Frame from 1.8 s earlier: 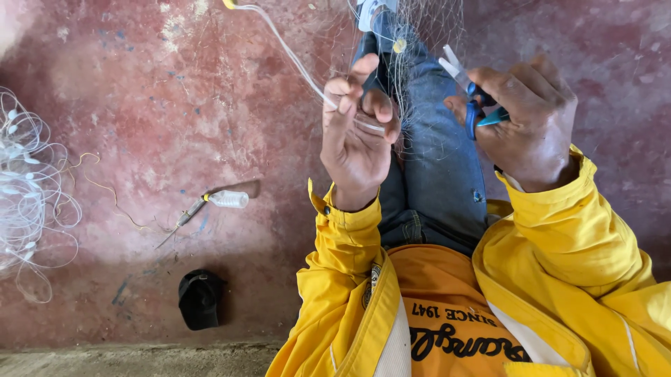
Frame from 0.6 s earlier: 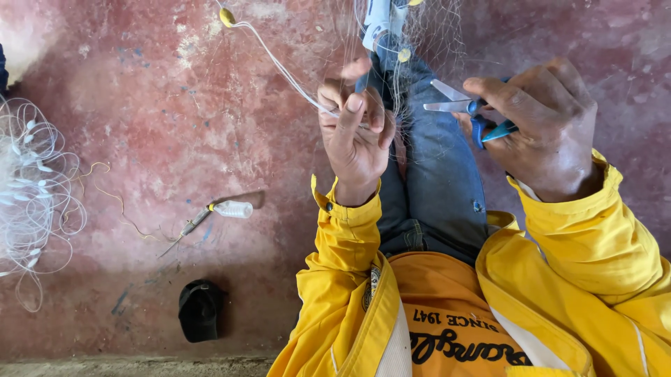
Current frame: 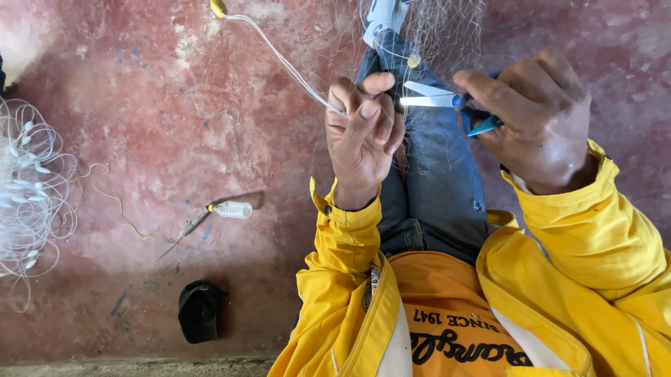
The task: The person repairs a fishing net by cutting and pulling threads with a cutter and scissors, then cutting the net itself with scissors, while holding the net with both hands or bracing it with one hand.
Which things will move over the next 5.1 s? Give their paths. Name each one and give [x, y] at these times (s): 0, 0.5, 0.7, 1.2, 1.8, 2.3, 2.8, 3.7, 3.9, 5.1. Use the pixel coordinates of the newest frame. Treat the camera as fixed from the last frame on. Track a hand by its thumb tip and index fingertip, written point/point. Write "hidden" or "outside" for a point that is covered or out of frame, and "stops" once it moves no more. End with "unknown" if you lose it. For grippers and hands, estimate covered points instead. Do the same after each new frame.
blue-handled scissors: [458, 102] [453, 90] [452, 90] [452, 93] [453, 92] [452, 90] [464, 87] [486, 158] [604, 136] [499, 160]
clear fishing net with yellow floats: [414, 58] [409, 58] [409, 58] [412, 62] [415, 63] [412, 62] [409, 65] [414, 61] [424, 57] [454, 18]
left hand: [372, 104]/[356, 118] [373, 111]/[359, 122] [375, 110]/[361, 122] [376, 111]/[362, 122] [377, 111]/[363, 122] [376, 110]/[362, 122] [376, 108]/[361, 119] [354, 90]/[361, 93] [363, 89]/[370, 94] [387, 40]/[394, 34]
right hand: [483, 94]/[464, 78] [489, 77]/[460, 67] [495, 81]/[460, 68] [493, 87]/[460, 70] [500, 90]/[460, 71] [499, 77]/[461, 70] [446, 90]/[465, 73] [464, 180]/[469, 135] [562, 162]/[577, 101] [475, 181]/[482, 134]

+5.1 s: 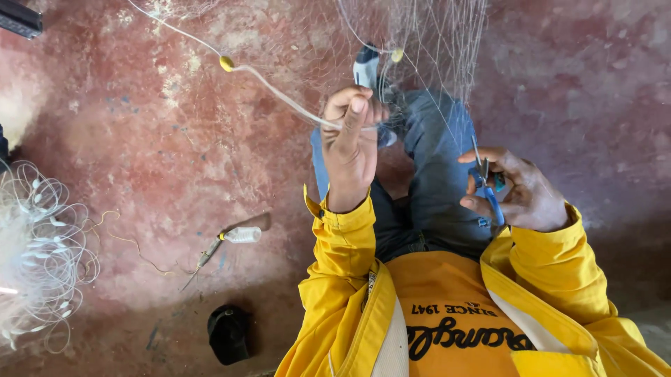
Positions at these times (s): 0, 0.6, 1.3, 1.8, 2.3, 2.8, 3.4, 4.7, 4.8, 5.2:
blue-handled scissors: [483, 182] [450, 148] [608, 149] [431, 124] [422, 108] [427, 107] [433, 102] [441, 99] [440, 103] [430, 107]
clear fishing net with yellow floats: [419, 68] [377, 54] [357, 57] [359, 59] [373, 55] [384, 48] [387, 48] [380, 54] stops
left hand: [360, 104]/[366, 97] [329, 115]/[336, 118] [352, 127]/[339, 139] [359, 132]/[341, 144] [370, 132]/[353, 142] [373, 129]/[357, 139] [379, 133]/[360, 140] [365, 124]/[347, 135] [365, 124]/[345, 138] [378, 124]/[353, 143]
right hand: [465, 203]/[464, 160] [432, 167]/[433, 128] [580, 129]/[593, 126] [415, 133]/[419, 109] [420, 102]/[414, 86] [419, 89]/[419, 83] [419, 83]/[427, 76] [431, 102]/[435, 82] [431, 104]/[434, 85] [421, 90]/[426, 82]

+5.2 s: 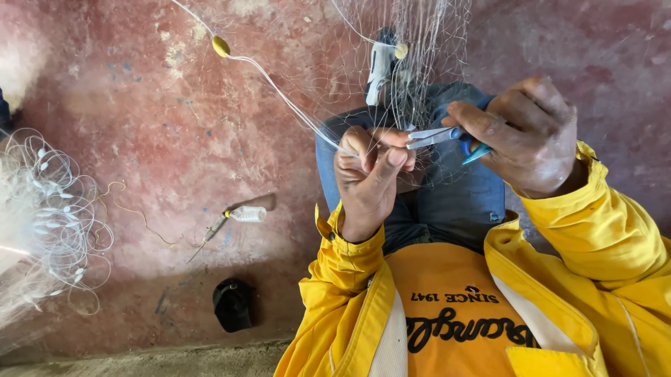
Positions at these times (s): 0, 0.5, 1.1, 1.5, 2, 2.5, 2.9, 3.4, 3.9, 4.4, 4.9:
blue-handled scissors: [456, 133] [459, 130] [476, 138] [462, 187] [474, 181] [465, 181] [460, 175] [565, 138] [478, 108] [474, 107] [480, 111]
clear fishing net with yellow floats: [411, 75] [414, 77] [417, 74] [416, 72] [418, 70] [411, 66] [415, 65] [411, 60] [415, 62] stops
left hand: [399, 153]/[370, 167] [404, 155]/[375, 168] [395, 146]/[377, 154] [362, 129]/[353, 137] [374, 117]/[386, 100] [357, 126]/[360, 127] [361, 126]/[365, 123] [365, 130]/[368, 135] [368, 137]/[374, 139] [373, 135]/[378, 137] [374, 125]/[377, 128]
right hand: [447, 112]/[455, 108] [455, 103]/[459, 103] [444, 142]/[449, 108] [446, 200]/[438, 176] [458, 200]/[457, 176] [452, 198]/[446, 165] [450, 192]/[442, 159] [511, 135]/[536, 104] [470, 73]/[475, 75] [465, 80]/[474, 77] [452, 108]/[464, 80]

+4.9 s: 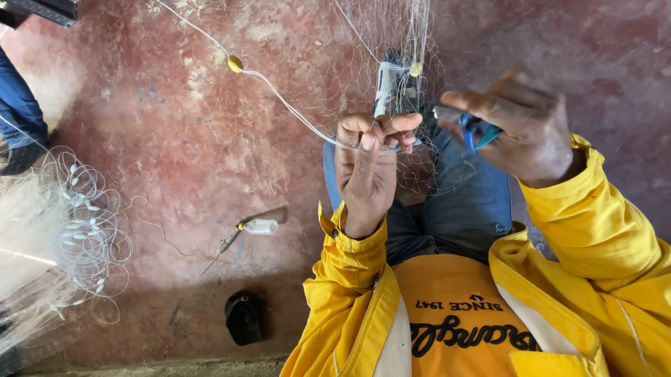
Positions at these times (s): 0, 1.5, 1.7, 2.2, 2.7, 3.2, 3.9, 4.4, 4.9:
blue-handled scissors: [469, 123] [448, 188] [450, 186] [509, 181] [485, 121] [467, 107] [467, 105] [464, 102] [476, 94]
clear fishing net with yellow floats: [407, 82] [413, 76] [414, 75] [409, 65] [410, 66] [412, 68] [406, 65] [403, 69] [404, 71]
left hand: [368, 137]/[371, 139] [353, 129]/[352, 129] [356, 129]/[353, 130] [392, 109]/[361, 120] [399, 115]/[371, 132] [404, 121]/[372, 136] [401, 125]/[369, 149] [401, 125]/[374, 159] [397, 127]/[371, 165]
right hand: [444, 120]/[452, 95] [432, 206]/[427, 179] [434, 203]/[429, 176] [479, 198]/[487, 146] [470, 119]/[485, 88] [468, 79]/[465, 76] [466, 76]/[466, 75] [489, 65]/[463, 71] [522, 62]/[483, 59]

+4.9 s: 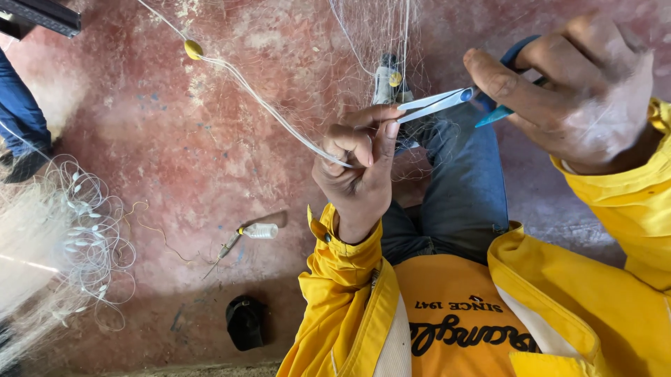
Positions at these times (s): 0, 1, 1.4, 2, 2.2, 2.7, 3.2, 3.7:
blue-handled scissors: [468, 95] [477, 86] [480, 86] [443, 137] [437, 152] [451, 183] [471, 189] [468, 179]
left hand: [391, 127]/[367, 165] [397, 128]/[371, 157] [398, 129]/[373, 158] [376, 119]/[354, 135] [340, 117]/[326, 122] [334, 104]/[333, 98] [349, 101]/[349, 92] [340, 114]/[339, 110]
right hand: [511, 64]/[473, 61] [492, 51]/[484, 51] [502, 48]/[490, 56] [436, 173]/[408, 102] [427, 185]/[412, 160] [438, 206]/[434, 186] [454, 212]/[451, 191] [450, 201]/[448, 178]

